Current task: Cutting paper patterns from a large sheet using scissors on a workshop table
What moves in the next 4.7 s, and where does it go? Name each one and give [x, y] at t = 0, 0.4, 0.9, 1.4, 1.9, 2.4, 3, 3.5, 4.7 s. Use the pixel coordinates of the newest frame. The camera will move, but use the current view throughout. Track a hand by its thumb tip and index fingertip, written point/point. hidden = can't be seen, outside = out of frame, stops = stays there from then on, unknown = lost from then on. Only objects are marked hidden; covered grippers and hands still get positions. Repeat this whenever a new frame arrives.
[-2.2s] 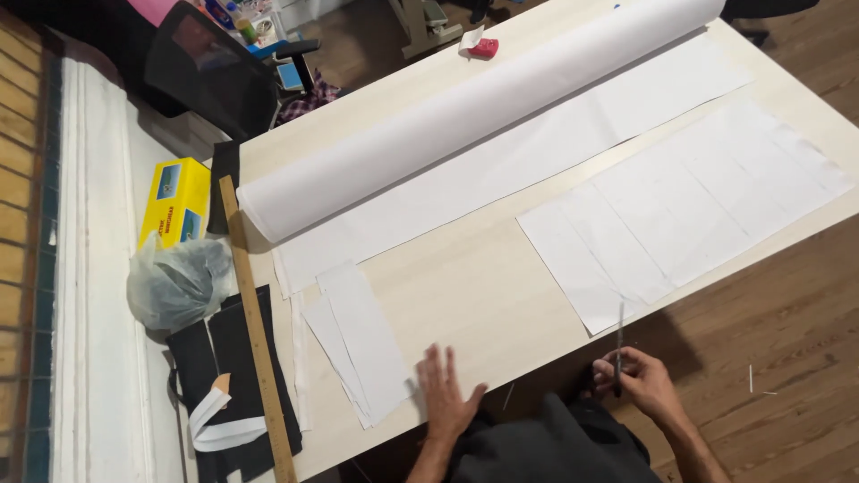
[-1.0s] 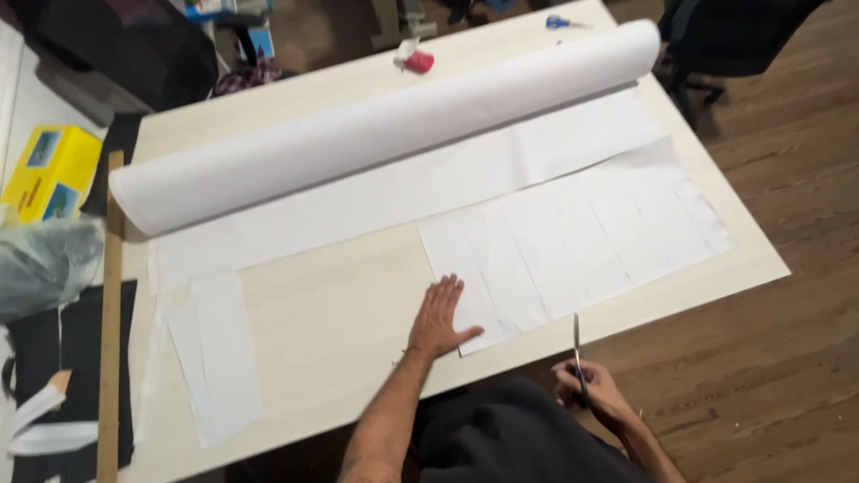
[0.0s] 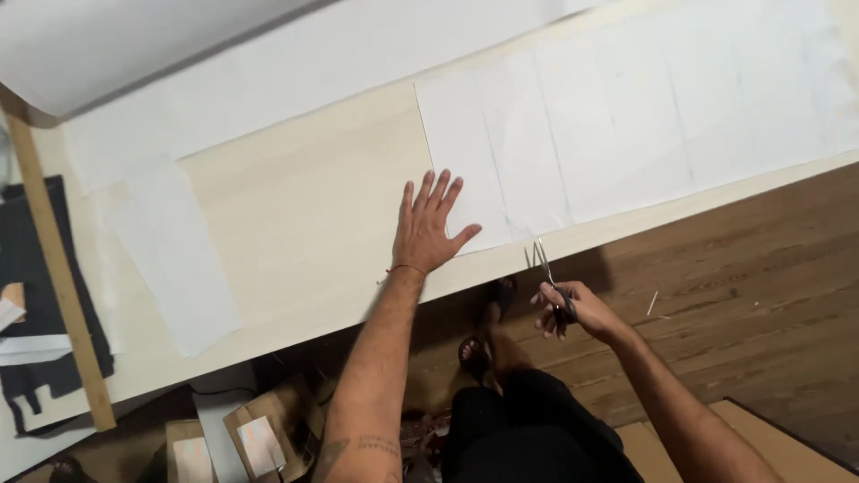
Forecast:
black-handled scissors: [552, 284] [527, 288] [529, 291] [530, 294] [524, 290] [526, 292] [530, 289] [534, 285] [519, 288]
white sheet with blue lines: [638, 118] [638, 118] [638, 118] [638, 118] [638, 118] [638, 118] [638, 118] [638, 118] [606, 153]
left hand: [483, 232]/[463, 185] [474, 221]/[455, 181] [480, 262]/[465, 213] [470, 259]/[466, 241] [469, 269]/[462, 253] [483, 278]/[447, 227] [479, 272]/[436, 223] [485, 274]/[472, 268] [489, 271]/[495, 280]
right hand: [539, 288]/[543, 314] [518, 287]/[513, 311] [521, 292]/[514, 311] [525, 293]/[514, 311] [518, 292]/[515, 312] [519, 289]/[509, 294] [521, 293]/[514, 302] [530, 283]/[513, 293] [503, 296]/[513, 317]

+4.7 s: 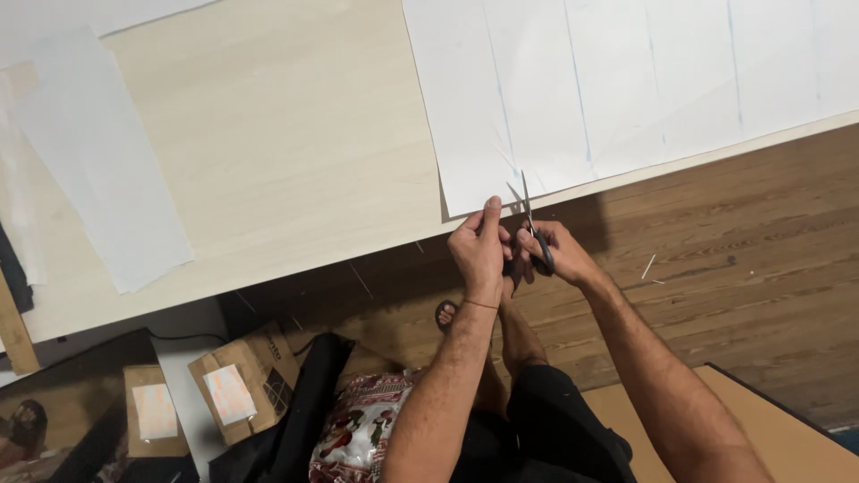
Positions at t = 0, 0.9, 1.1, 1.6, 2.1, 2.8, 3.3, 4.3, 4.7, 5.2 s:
black-handled scissors: [532, 225] [529, 230] [531, 233] [535, 224] [531, 217] [527, 208] [527, 203] [528, 187] [524, 192] [519, 181]
left hand: [498, 204]/[503, 215] [497, 203]/[504, 217] [498, 203]/[504, 217] [470, 184]/[435, 153] [464, 204]/[438, 109] stops
right hand: [512, 233]/[521, 259] [508, 237]/[519, 259] [511, 237]/[521, 260] [521, 227]/[523, 256] [517, 219]/[521, 251] [508, 204]/[516, 238] [511, 198]/[518, 232] [508, 184]/[520, 225] [504, 194]/[518, 228] [506, 180]/[515, 219]

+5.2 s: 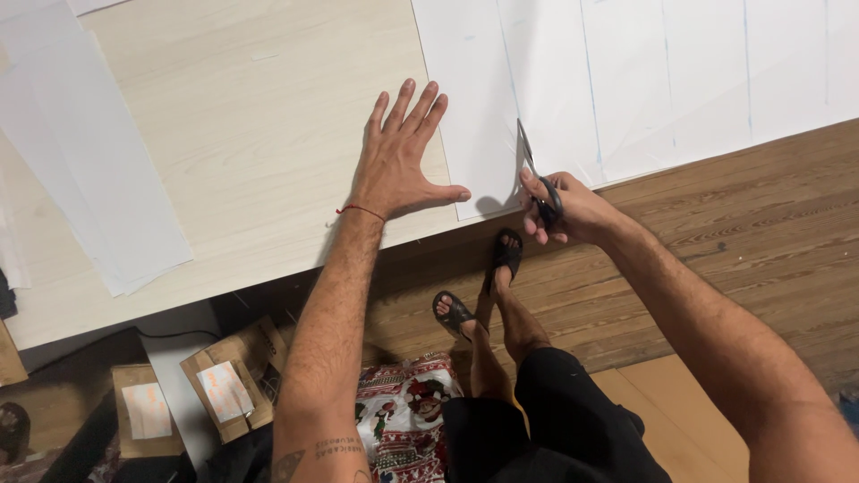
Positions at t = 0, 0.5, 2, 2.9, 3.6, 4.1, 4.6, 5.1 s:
black-handled scissors: [534, 173] [532, 168] [522, 140] [516, 120] [514, 108] [513, 96] [510, 77] [508, 66]
right hand: [522, 172]/[529, 212] [518, 165]/[525, 205] [500, 132]/[514, 177] [494, 110]/[506, 157] [489, 101]/[504, 146] [489, 83]/[502, 133] [486, 64]/[499, 118] [483, 53]/[497, 104]

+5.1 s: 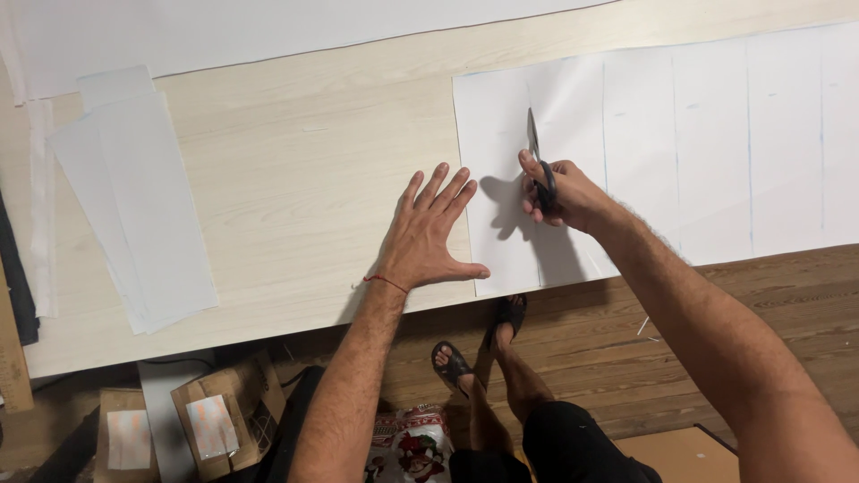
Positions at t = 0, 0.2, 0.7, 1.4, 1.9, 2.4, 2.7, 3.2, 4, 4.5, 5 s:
black-handled scissors: [540, 161] [538, 156] [538, 142] [537, 128] [535, 114] [575, 188] [643, 332] [718, 296] [420, 247] [313, 248] [349, 326]
white paper strip: hidden hidden hidden hidden hidden [485, 167] [494, 181] [408, 229] [329, 348] [102, 267] [149, 302]
left hand: [493, 275]/[476, 184] [493, 275]/[476, 184] [491, 275]/[476, 184] [492, 275]/[476, 184] [492, 276]/[475, 185] [488, 259]/[468, 177] [508, 300]/[489, 218] [398, 317]/[396, 275] [282, 443]/[287, 450] [37, 399]/[103, 347] [129, 319]/[122, 264]
right hand: [518, 149]/[526, 192] [517, 144]/[525, 187] [516, 132]/[524, 175] [513, 115]/[523, 159] [512, 102]/[523, 146] [552, 192]/[564, 222] [624, 313]/[625, 314] [674, 333]/[684, 296] [367, 255]/[375, 218] [218, 289]/[240, 221] [306, 367]/[343, 299]

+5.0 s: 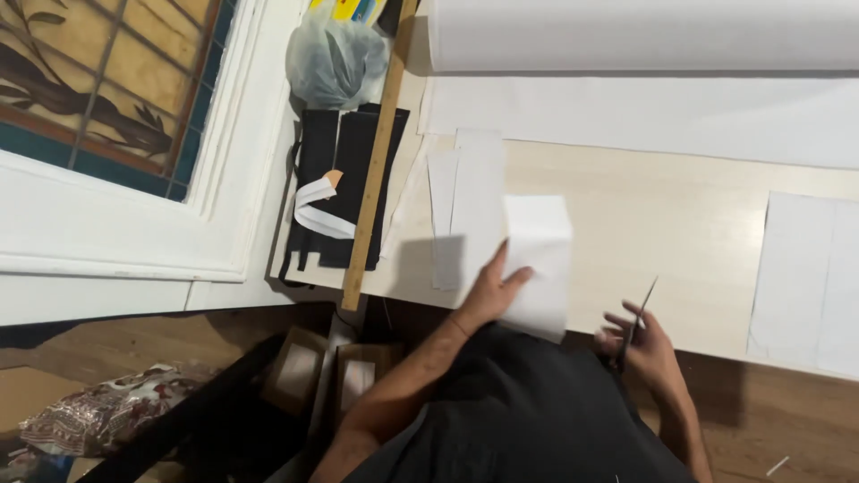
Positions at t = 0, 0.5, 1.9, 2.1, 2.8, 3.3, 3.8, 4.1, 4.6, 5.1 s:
black-handled scissors: [635, 323] [662, 308] [689, 296] stops
white paper strip: [536, 266] [473, 216] [576, 249] [583, 251] hidden hidden hidden hidden hidden hidden
stack of white paper strips: [464, 211] [464, 211] [574, 247] [581, 247] [733, 243] [814, 254] outside outside [727, 240] [583, 237]
left hand: [529, 271]/[521, 241] [471, 212]/[431, 188] [577, 241]/[555, 225] [582, 241]/[562, 225] [717, 256]/[696, 253] [770, 304]/[749, 281] [842, 343]/[839, 328] [760, 302]/[760, 301] [632, 221]/[628, 210] [522, 204]/[535, 191]
right hand: [598, 339]/[619, 307] [639, 334]/[656, 306] [587, 249]/[584, 264] [581, 256]/[583, 264] [717, 240]/[713, 254] outside outside outside outside [650, 277]/[655, 260]

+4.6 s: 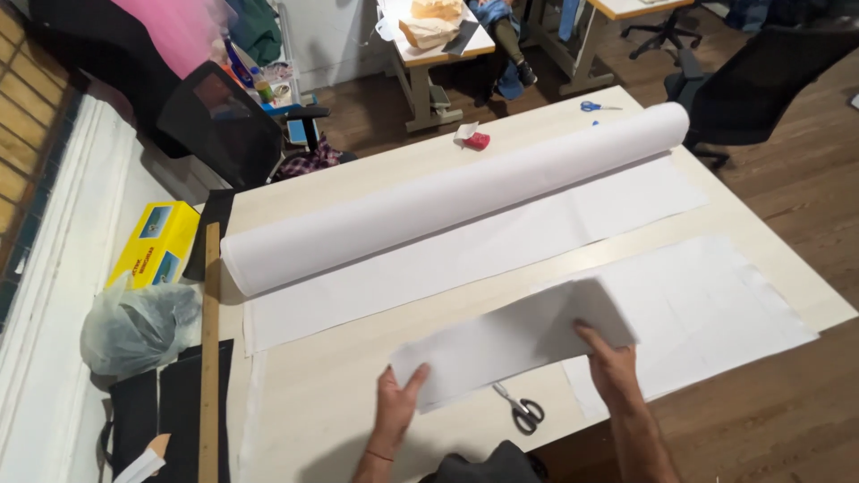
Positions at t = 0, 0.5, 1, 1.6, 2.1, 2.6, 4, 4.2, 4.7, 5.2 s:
stack of white paper strips: [510, 342] [416, 382] [404, 370] [412, 376] [411, 380] [402, 382] [405, 402] stops
left hand: [427, 367]/[424, 357] [345, 389]/[351, 372] [344, 391]/[348, 377] [356, 386]/[354, 383] [354, 399]/[351, 389] [346, 386]/[333, 379] [361, 405]/[326, 403] [356, 403]/[325, 402] [354, 398]/[326, 402] [370, 400]/[330, 382]
right hand: [569, 331]/[578, 315] [476, 399]/[478, 380] [461, 387]/[462, 377] [463, 389]/[465, 387] [452, 402]/[458, 400] [451, 397]/[458, 383] [460, 394]/[490, 381] [461, 390]/[487, 383] [457, 381]/[477, 382] [450, 374]/[477, 370]

